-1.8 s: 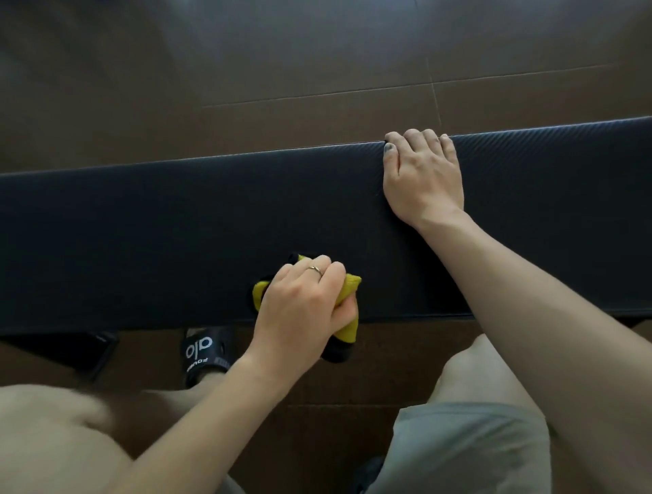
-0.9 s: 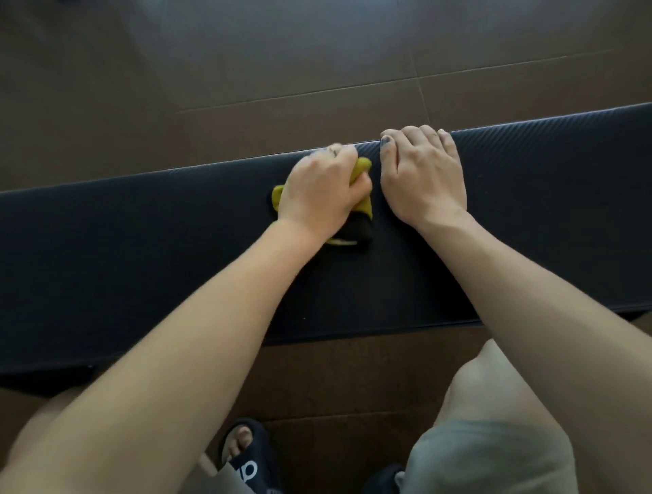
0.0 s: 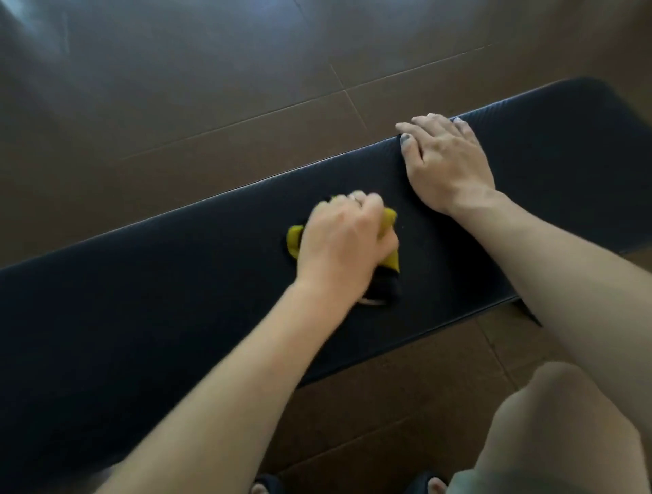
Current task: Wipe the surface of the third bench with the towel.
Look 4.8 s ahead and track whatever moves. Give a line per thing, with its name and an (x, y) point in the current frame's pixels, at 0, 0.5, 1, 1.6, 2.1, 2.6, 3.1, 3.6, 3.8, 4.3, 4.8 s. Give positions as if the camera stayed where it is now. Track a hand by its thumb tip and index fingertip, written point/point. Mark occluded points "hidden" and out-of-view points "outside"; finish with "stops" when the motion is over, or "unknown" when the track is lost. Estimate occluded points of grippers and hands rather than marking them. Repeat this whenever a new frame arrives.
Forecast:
yellow and black towel: (351, 250) (361, 193) (367, 191) (356, 192) (453, 252) (435, 194) (411, 160) (367, 290) (493, 246) (365, 268) (405, 191)
left hand: (378, 220)/(362, 225) (388, 154)/(372, 158) (391, 155)/(379, 160) (376, 157)/(361, 171) (462, 208)/(449, 226) (453, 159)/(431, 171) (425, 129)/(414, 141) (355, 246)/(354, 269) (502, 207)/(481, 220) (372, 225)/(357, 243) (408, 148)/(401, 160)
right hand: (409, 136)/(401, 123) (413, 132)/(402, 128) (412, 135)/(405, 131) (413, 126)/(394, 129) (463, 115)/(440, 121) (468, 108)/(441, 121) (465, 109)/(441, 119) (467, 108)/(441, 118) (467, 110)/(440, 118) (463, 109)/(442, 126) (493, 101)/(464, 107)

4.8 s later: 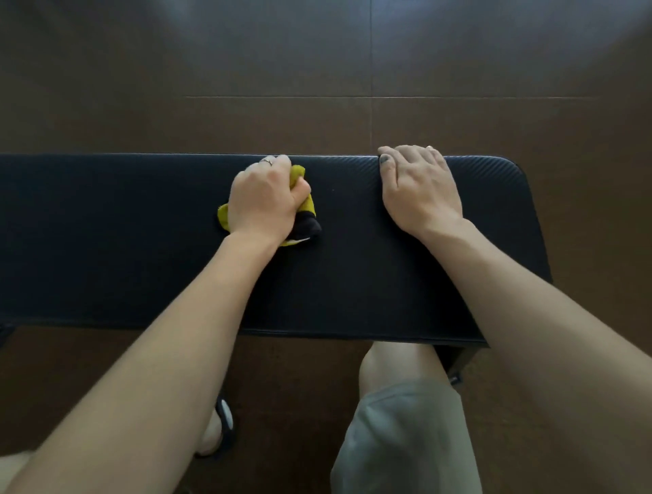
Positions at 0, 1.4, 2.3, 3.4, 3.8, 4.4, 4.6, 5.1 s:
yellow and black towel: (279, 208) (387, 270) (403, 236) (473, 265) (499, 300) (491, 284) (446, 172) (494, 206)
left hand: (296, 171)/(283, 179) (418, 246)/(399, 245) (431, 212)/(418, 216) (514, 251)/(499, 247) (549, 290)/(534, 291) (533, 273)/(514, 266) (473, 143)/(455, 148) (537, 188)/(517, 187)
right hand: (394, 155)/(385, 151) (436, 156)/(419, 159) (509, 185)/(521, 161) (552, 215)/(508, 215) (555, 225)/(515, 215) (555, 223)/(515, 214) (541, 218)/(519, 202) (556, 220)/(513, 209)

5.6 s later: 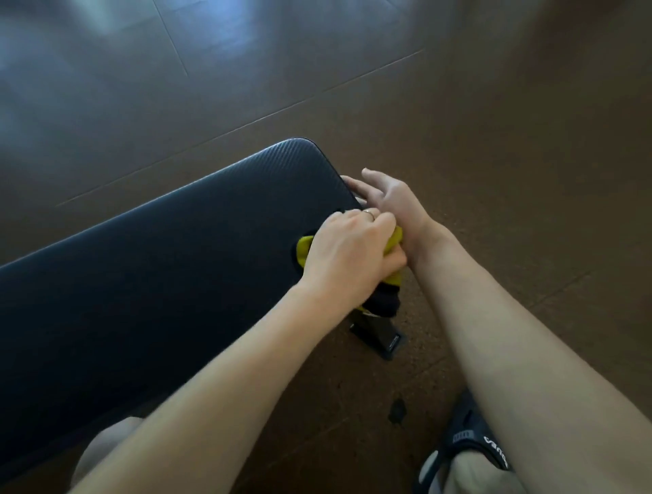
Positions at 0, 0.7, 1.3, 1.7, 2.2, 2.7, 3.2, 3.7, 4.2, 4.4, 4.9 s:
yellow and black towel: (359, 263) (253, 284) (240, 320) (182, 288) (221, 212) (252, 174) (310, 183) (269, 278) (184, 284) (179, 291) (59, 383)
left hand: (393, 241)/(381, 243) (276, 253)/(256, 259) (268, 297)/(253, 303) (195, 256)/(186, 265) (226, 182)/(217, 190) (260, 143)/(252, 150) (334, 152)/(318, 158) (294, 243)/(287, 231) outside outside outside
right hand: (364, 176)/(342, 189) (317, 173)/(341, 163) (271, 166)/(284, 143) (225, 191)/(234, 163) (266, 190)/(267, 167) (282, 157)/(286, 140) (345, 154)/(323, 187) (256, 163)/(260, 149) (133, 300)/(145, 253) (149, 293)/(168, 275) (19, 401)/(33, 387)

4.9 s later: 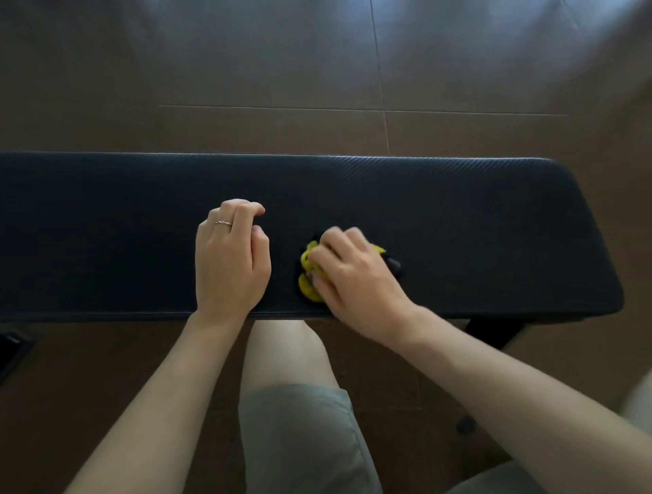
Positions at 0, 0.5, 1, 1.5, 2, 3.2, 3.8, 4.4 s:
yellow and black towel: (341, 271) (377, 242) (265, 305) (239, 292) (266, 303) (290, 247) (282, 258) (311, 297)
left hand: (252, 224)/(258, 213) (164, 223)/(175, 213) (127, 236)/(150, 224) (123, 237)/(147, 225) (141, 237)/(161, 230) (217, 314)/(218, 293) (210, 313)/(198, 320) (149, 278)/(160, 283)
right hand: (314, 270)/(316, 264) (365, 219)/(369, 220) (252, 324)/(239, 321) (208, 308)/(204, 300) (237, 322)/(236, 320) (263, 240)/(264, 230) (255, 254)/(256, 244) (291, 307)/(287, 309)

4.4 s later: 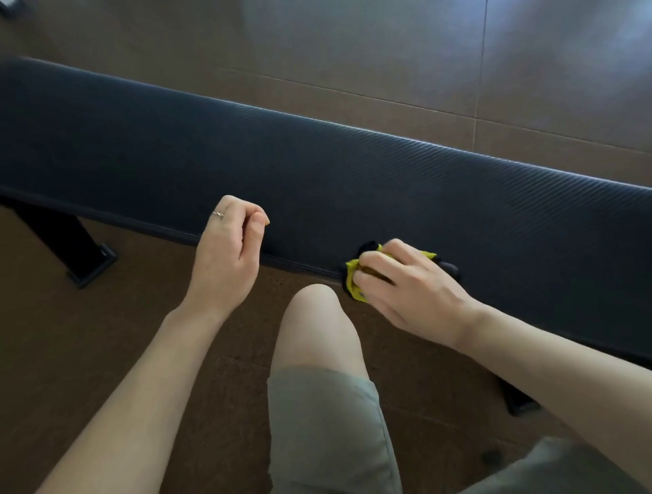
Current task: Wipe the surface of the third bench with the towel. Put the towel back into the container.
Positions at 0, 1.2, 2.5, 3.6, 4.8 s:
yellow and black towel: (392, 273) outside hidden hidden hidden
left hand: (255, 215)/(261, 223) outside unknown
right hand: (370, 277)/(364, 278) outside unknown

